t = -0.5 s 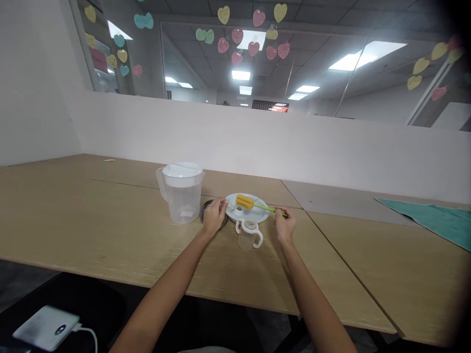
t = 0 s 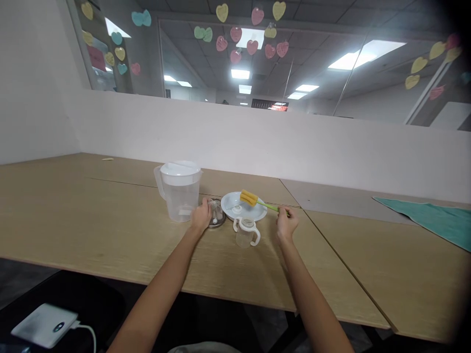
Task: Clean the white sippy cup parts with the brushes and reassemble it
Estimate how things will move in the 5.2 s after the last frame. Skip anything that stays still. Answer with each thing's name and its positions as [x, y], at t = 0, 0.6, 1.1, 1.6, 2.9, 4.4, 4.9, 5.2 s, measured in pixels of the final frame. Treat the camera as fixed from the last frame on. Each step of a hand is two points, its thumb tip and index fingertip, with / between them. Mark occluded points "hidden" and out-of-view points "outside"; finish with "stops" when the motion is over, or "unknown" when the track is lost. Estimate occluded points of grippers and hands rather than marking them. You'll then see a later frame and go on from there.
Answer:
white screw collar ring: [237, 209] [237, 209] [236, 209] [241, 200] [215, 212] [213, 214] [209, 217] [209, 217]
left hand: [210, 204]/[209, 203] [216, 206]/[216, 202] [238, 215]/[237, 212] [239, 200]/[240, 202] [217, 213]/[215, 206] [213, 212]/[215, 207] [247, 232]/[246, 222] [253, 242]/[246, 217]

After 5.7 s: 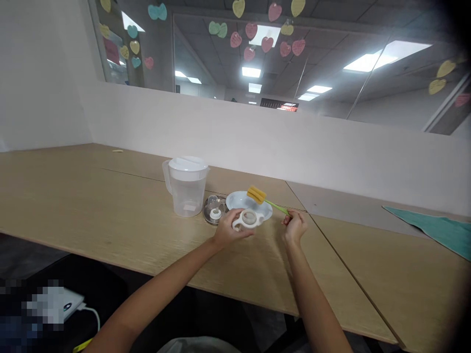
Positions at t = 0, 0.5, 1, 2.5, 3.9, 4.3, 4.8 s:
yellow sponge brush with green handle: [270, 202] [258, 209] [250, 210] [283, 205] [272, 210] stops
clear sippy cup with white handles: [247, 221] [227, 207] [229, 212] [234, 216] [242, 227] stops
left hand: [254, 234]/[245, 212] [235, 213]/[229, 197] [237, 218]/[238, 205] [240, 225]/[233, 204] [218, 210]/[220, 211] [217, 210]/[220, 209] [229, 213]/[223, 218]
right hand: [292, 210]/[289, 211] [278, 205]/[278, 200] [277, 206]/[275, 202] [295, 212]/[296, 207] [271, 224]/[269, 220] stops

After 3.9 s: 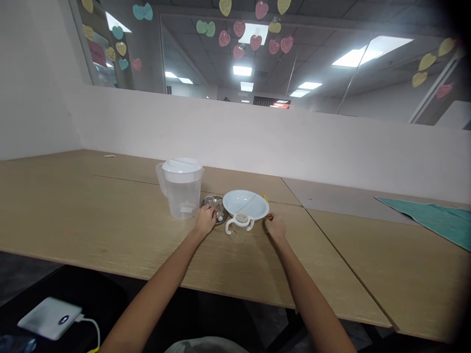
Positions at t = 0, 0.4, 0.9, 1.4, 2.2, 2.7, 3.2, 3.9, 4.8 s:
yellow sponge brush with green handle: [266, 208] [268, 208] [267, 207] [267, 207] [267, 212] [262, 223] stops
thin wire straw brush: [249, 201] [249, 201] [249, 201] [249, 201] [249, 201] [249, 201] [247, 190] [246, 175] [247, 185]
clear silicone spout: hidden hidden hidden hidden [216, 208] [220, 204] [237, 203] [239, 207] [241, 209]
left hand: [215, 211]/[218, 212] [214, 211]/[217, 210] [226, 214]/[221, 219] [227, 215]/[223, 220] [218, 210]/[219, 210] [218, 201]/[221, 198] [236, 205]/[238, 206] [236, 211]/[238, 215] [238, 213]/[239, 220]
right hand: [269, 221]/[266, 218] [269, 221]/[266, 218] [268, 220]/[265, 218] [267, 220]/[265, 218] [268, 219]/[266, 218] [274, 207]/[271, 204] [243, 203]/[244, 205] [244, 187]/[241, 177] [246, 195]/[243, 195]

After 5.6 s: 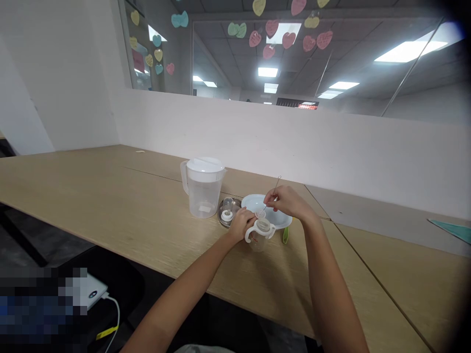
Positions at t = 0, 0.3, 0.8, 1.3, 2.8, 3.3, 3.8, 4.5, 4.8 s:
clear silicone spout: [261, 214] [259, 213] [261, 212] [259, 212] [253, 212] [252, 207] stops
left hand: [257, 217]/[257, 224] [257, 217]/[257, 223] [257, 217]/[258, 223] [257, 218]/[257, 223] [255, 215]/[257, 221] [252, 207]/[254, 215] stops
right hand: [269, 203]/[265, 205] [266, 203]/[262, 204] [268, 202]/[264, 205] [267, 205]/[262, 207] [246, 199]/[254, 209] unknown

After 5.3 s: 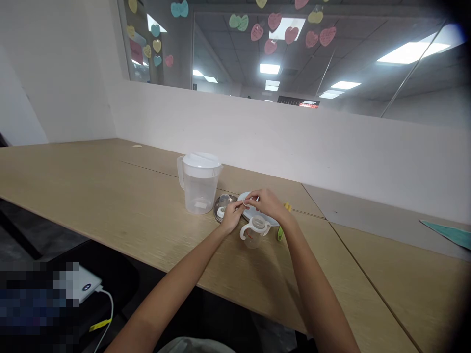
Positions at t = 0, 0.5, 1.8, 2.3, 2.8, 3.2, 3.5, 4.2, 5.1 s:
thin wire straw brush: hidden hidden [261, 190] [281, 176] [279, 204] hidden hidden hidden hidden
clear silicone spout: [246, 203] [248, 205] [248, 205] [251, 202] [250, 204] [247, 207] [256, 197] hidden [256, 201]
left hand: [247, 203]/[251, 205] [250, 207]/[251, 212] [250, 206]/[252, 206] [250, 207]/[252, 208] [249, 207]/[251, 207] [249, 208]/[250, 215] [241, 204]/[244, 201] [231, 211]/[238, 204] [230, 210]/[236, 201]
right hand: [247, 201]/[246, 202] [248, 196]/[252, 200] [269, 176]/[271, 179] [311, 163]/[309, 169] [287, 196]/[285, 201] [246, 208]/[245, 210] [259, 197]/[254, 198] [259, 220]/[258, 222] [254, 208]/[253, 205]

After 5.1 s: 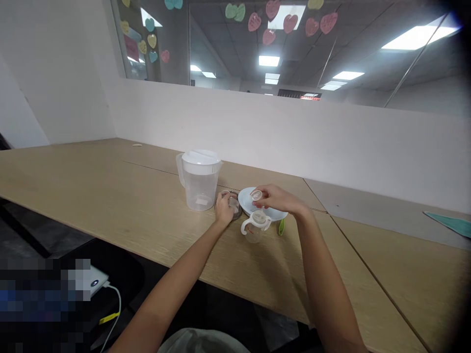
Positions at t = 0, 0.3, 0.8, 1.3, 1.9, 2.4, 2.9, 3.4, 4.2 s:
clear silicone spout: [256, 196] [256, 207] [253, 199] [247, 193] [246, 195] [238, 203] [244, 201] [259, 185] [263, 206]
white screw collar ring: hidden hidden [244, 196] [249, 188] [245, 194] [237, 202] [243, 201] [260, 188] [261, 213]
left hand: [230, 206]/[236, 197] [226, 198]/[232, 187] [248, 209]/[256, 205] [243, 199]/[243, 191] [243, 200]/[244, 197] [241, 203]/[239, 204] [242, 202]/[242, 200] [261, 224]/[260, 212] [260, 227]/[259, 210]
right hand: [254, 203]/[253, 200] [257, 214]/[253, 200] [250, 207]/[240, 193] [252, 194]/[245, 181] [245, 200]/[241, 186] [238, 209]/[236, 201] [244, 205]/[241, 200] [259, 195]/[257, 184] [267, 211]/[257, 207]

